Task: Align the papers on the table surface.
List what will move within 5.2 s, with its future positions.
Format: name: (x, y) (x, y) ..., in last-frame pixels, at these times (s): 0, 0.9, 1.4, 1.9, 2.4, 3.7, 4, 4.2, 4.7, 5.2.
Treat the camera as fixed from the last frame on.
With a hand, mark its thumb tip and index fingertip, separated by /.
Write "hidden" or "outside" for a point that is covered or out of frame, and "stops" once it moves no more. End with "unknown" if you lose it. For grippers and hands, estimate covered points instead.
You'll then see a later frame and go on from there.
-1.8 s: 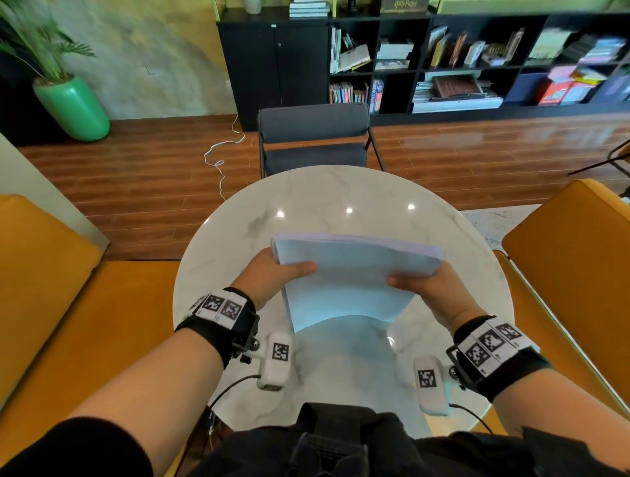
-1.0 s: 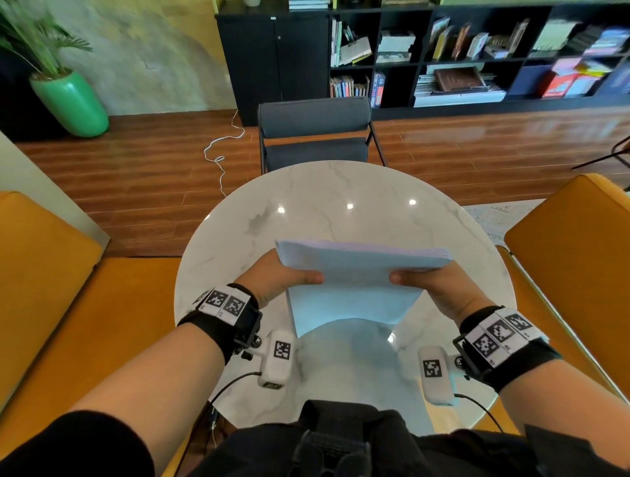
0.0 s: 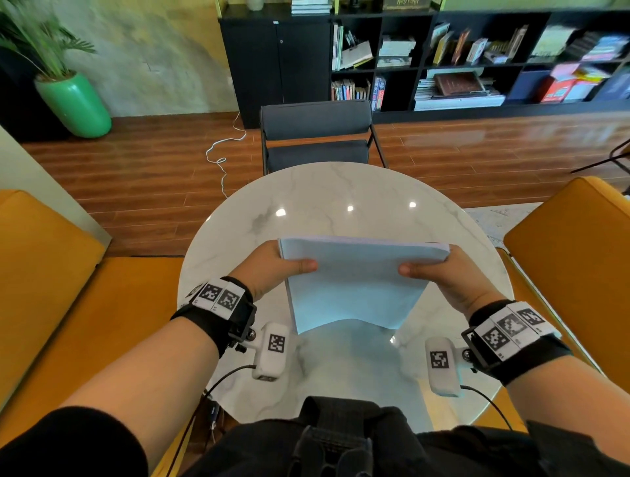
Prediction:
stack of white paper: (356, 280) (358, 279) (350, 272) (363, 273) (357, 264) (350, 283) (368, 258) (364, 257) (357, 247) (363, 264)
left hand: (316, 263)/(318, 250) (314, 270)/(315, 265) (310, 277)/(312, 270) (304, 269)/(309, 256) (304, 269)/(304, 261) (319, 244)/(319, 247) (304, 239)/(288, 208) (318, 266)/(325, 252) (316, 256)/(315, 251) (319, 279)/(321, 267)
right hand: (401, 274)/(398, 252) (400, 247)/(397, 242) (361, 241)/(367, 242) (429, 253)/(413, 243) (397, 286)/(402, 269) (373, 267)/(379, 262) (396, 265)/(397, 249) (404, 272)/(393, 248) (380, 268)/(387, 247) (382, 285)/(388, 261)

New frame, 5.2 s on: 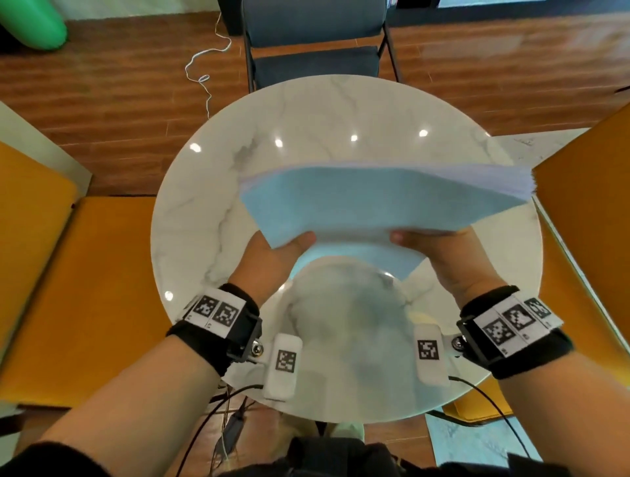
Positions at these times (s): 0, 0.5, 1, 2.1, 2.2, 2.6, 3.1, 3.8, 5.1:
stack of white paper: (369, 214) (359, 210) (367, 247) (356, 256) (355, 249) (350, 241) (326, 248) (333, 222) (327, 239)
left hand: (312, 234)/(313, 219) (289, 226)/(276, 242) (283, 217)/(284, 216) (288, 261)/(289, 258) (286, 255)/(284, 252) (284, 241)/(286, 233) (274, 209)/(273, 207) (281, 242)/(261, 214) (290, 257)/(302, 229)
right hand: (391, 242)/(402, 211) (429, 207)/(431, 189) (412, 215)/(412, 207) (403, 255)/(404, 232) (408, 251)/(406, 228) (401, 254)/(402, 225) (392, 210)/(385, 215) (389, 231)/(382, 239) (361, 254)/(352, 232)

